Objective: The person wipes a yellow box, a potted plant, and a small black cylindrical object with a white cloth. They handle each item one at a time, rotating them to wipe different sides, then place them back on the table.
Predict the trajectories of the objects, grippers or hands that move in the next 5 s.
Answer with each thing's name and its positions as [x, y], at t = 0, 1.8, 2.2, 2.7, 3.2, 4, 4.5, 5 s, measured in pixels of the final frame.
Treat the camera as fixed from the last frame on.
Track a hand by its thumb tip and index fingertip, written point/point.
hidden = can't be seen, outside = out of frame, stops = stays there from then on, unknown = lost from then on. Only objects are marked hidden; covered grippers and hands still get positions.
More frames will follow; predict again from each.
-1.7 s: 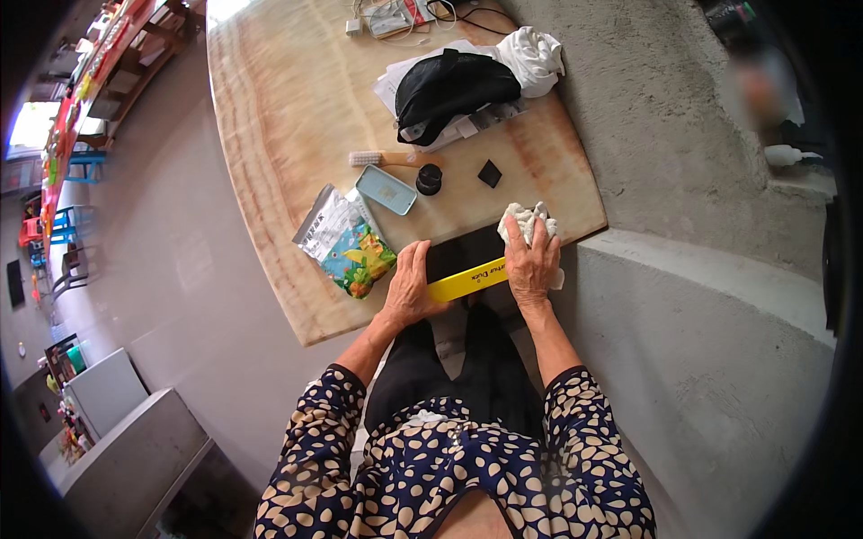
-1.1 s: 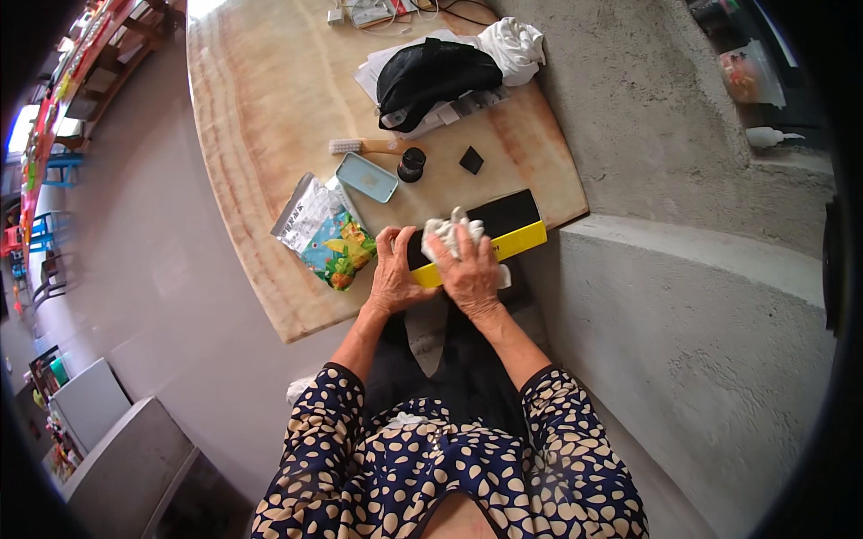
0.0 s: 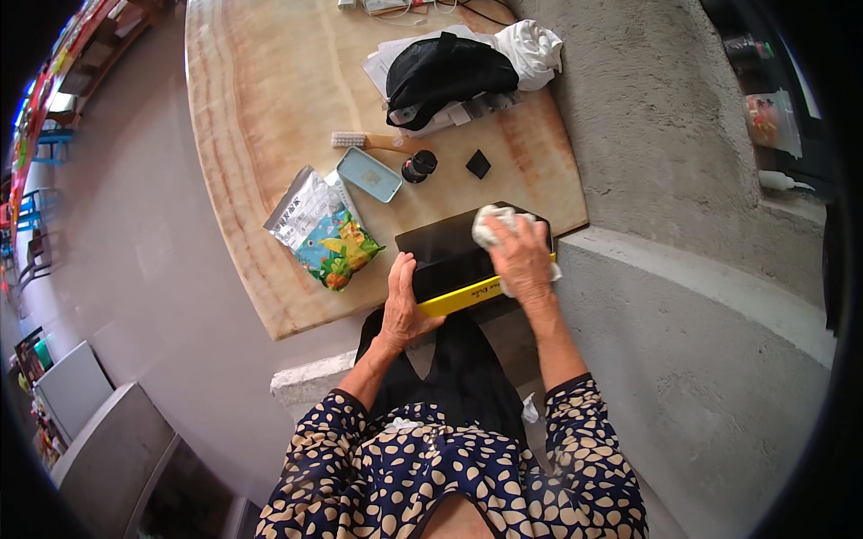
yellow and black duck box: [472, 261] [478, 272] [481, 272] [483, 270] [483, 272] [480, 267] [484, 253] [489, 251]
white wiping cloth: [496, 226] [516, 230] [449, 259] [430, 265] [487, 229] [497, 250] [496, 233] [493, 255]
left hand: [441, 306]/[414, 260] [448, 330]/[438, 299] [449, 330]/[439, 300] [450, 331]/[440, 300] [448, 326]/[439, 286] [444, 310]/[432, 260] [452, 289]/[413, 227] [443, 290]/[430, 229]
right hand: [495, 248]/[489, 220] [504, 221]/[498, 211] [454, 270]/[437, 254] [432, 277]/[414, 263] [483, 222]/[470, 213] [501, 264]/[492, 241] [497, 247]/[489, 218] [499, 271]/[482, 245]

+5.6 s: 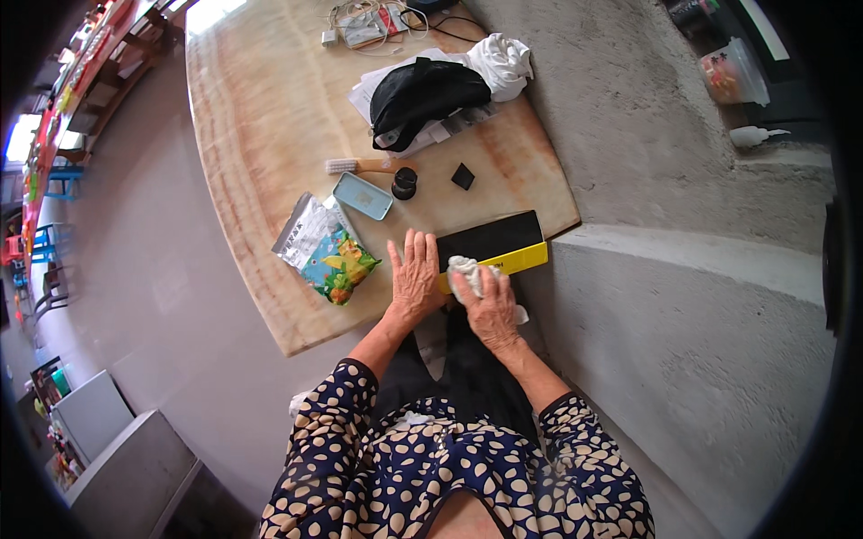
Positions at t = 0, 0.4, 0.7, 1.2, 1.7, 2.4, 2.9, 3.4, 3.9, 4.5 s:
yellow and black duck box: [483, 251] [474, 267] [446, 275] [417, 317] [330, 284] [295, 265] [298, 266] [274, 263] stops
white wiping cloth: [469, 278] [506, 258] [491, 257] [441, 293] [333, 331] [342, 320] [426, 315] [510, 294] [483, 203] [656, 92]
left hand: [440, 286]/[428, 233] [441, 307]/[419, 258] [426, 322]/[389, 283] [394, 365]/[362, 334] [319, 343]/[321, 322] [284, 317]/[293, 303] [285, 312]/[288, 305] [265, 260]/[252, 249] [465, 199]/[478, 192] [573, 49]/[559, 39]
right hand: [478, 291]/[463, 268] [503, 277]/[500, 251] [486, 268]/[496, 241] [440, 303]/[440, 272] [347, 345]/[319, 335] [352, 329]/[325, 308] [425, 300]/[434, 273] [511, 276]/[518, 267] [476, 233]/[513, 193] [651, 98]/[661, 89]

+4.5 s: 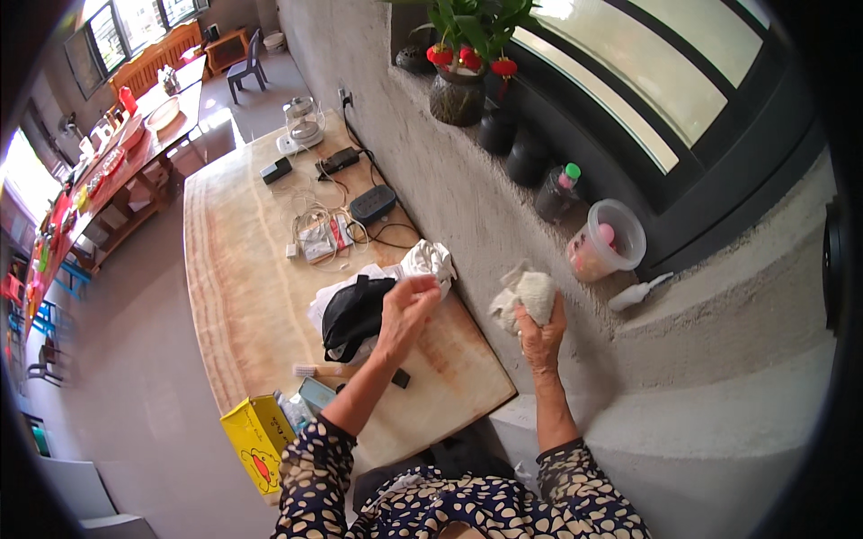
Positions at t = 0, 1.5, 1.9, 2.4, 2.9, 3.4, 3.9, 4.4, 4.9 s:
white wiping cloth: [525, 298] [539, 291] [372, 313] [396, 343] [338, 435] [380, 431] [328, 474] [370, 433] [329, 462]
plant in glass vase with red lanterns: [458, 84] [381, 155] [330, 279] [326, 350] [296, 394] [311, 450] [283, 433] [297, 442] [289, 428]
left hand: [439, 292]/[435, 277] [400, 173]/[365, 161] [365, 304]/[337, 276] [348, 378]/[324, 323] [302, 414]/[304, 371] [301, 463]/[309, 412] [281, 451]/[290, 404] [276, 455]/[284, 404] [288, 450]/[300, 407]
right hand: [518, 307]/[530, 292] [525, 297]/[553, 280] [371, 345]/[393, 297] [382, 335]/[373, 312] [335, 462]/[329, 428] [359, 414]/[346, 396] [325, 500]/[323, 471] [364, 428]/[354, 417] [330, 484]/[330, 457]

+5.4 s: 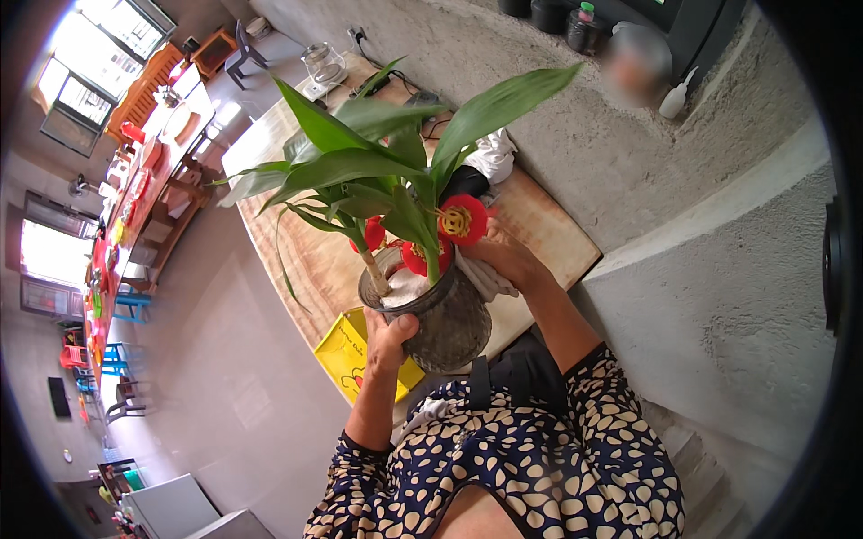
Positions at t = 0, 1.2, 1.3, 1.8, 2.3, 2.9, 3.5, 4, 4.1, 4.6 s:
white wiping cloth: [484, 271] [473, 258] [488, 278] [465, 318] [438, 270] [443, 267] [407, 282] [455, 288] [474, 281] [523, 293]
plant in glass vase with red lanterns: [423, 286] [426, 289] [425, 289] [385, 277] [326, 293] [322, 266] [348, 240] [393, 227] [408, 241] [457, 240]
left hand: [408, 316]/[400, 263] [417, 319]/[408, 272] [420, 324]/[409, 272] [393, 327]/[379, 262] [330, 357]/[311, 263] [334, 337]/[326, 244] [352, 303]/[375, 231] [381, 275]/[407, 220] [387, 276]/[416, 219] [430, 250]/[464, 218]
right hand: [456, 245]/[441, 238] [452, 246]/[438, 236] [452, 245]/[436, 234] [460, 358]/[458, 317] [446, 320]/[427, 280] [435, 315]/[422, 274] [410, 333]/[396, 309] [457, 323]/[452, 287] [476, 302]/[476, 265] [516, 324]/[522, 287]

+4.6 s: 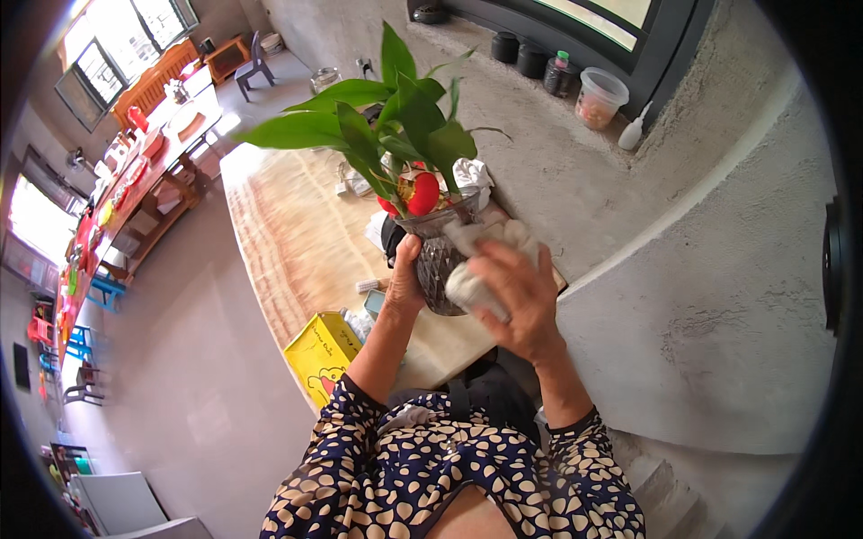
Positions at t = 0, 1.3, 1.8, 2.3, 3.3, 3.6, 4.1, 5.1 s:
white wiping cloth: [485, 264] [627, 323] [616, 339] [593, 333] [564, 349] [585, 345] [595, 335] [602, 287]
plant in glass vase with red lanterns: [434, 232] [577, 292] [562, 294] [546, 283] [523, 269] [528, 281] [526, 276] [520, 241]
left hand: [411, 234]/[441, 217] [561, 300]/[574, 274] [533, 297]/[559, 269] [536, 319]/[536, 278] [505, 291]/[526, 249] [502, 289]/[525, 246] [498, 284]/[526, 248] [484, 232]/[518, 212]
right hand: [479, 295]/[484, 255] [622, 324]/[636, 302] [617, 322]/[614, 306] [563, 346]/[593, 321] [527, 378]/[554, 351] [582, 345]/[593, 319] [580, 346]/[598, 316] [615, 292]/[609, 271]

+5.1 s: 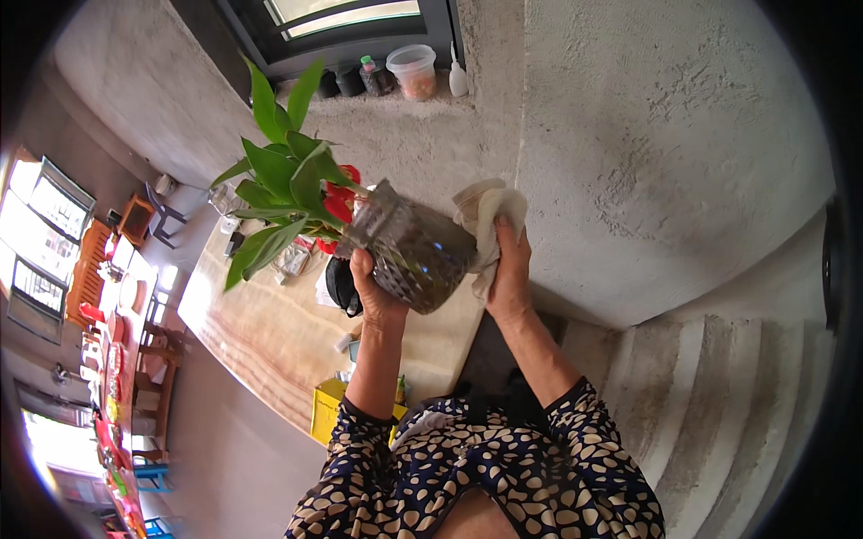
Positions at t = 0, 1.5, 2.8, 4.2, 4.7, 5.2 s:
white wiping cloth: [489, 222] [452, 325] [476, 279] [476, 277] [493, 280] [488, 290]
plant in glass vase with red lanterns: [391, 236] [396, 218] [411, 238] [423, 274] [433, 288] [405, 264]
left hand: [352, 249]/[381, 214] [360, 219]/[395, 193] [418, 252]/[413, 224] [436, 300]/[417, 264] [419, 318]/[413, 257] [387, 280]/[393, 240]
right hand: [501, 218]/[488, 206] [448, 317]/[453, 290] [461, 308]/[470, 265] [469, 277]/[461, 258] [468, 257]/[458, 257] [482, 281]/[469, 275]

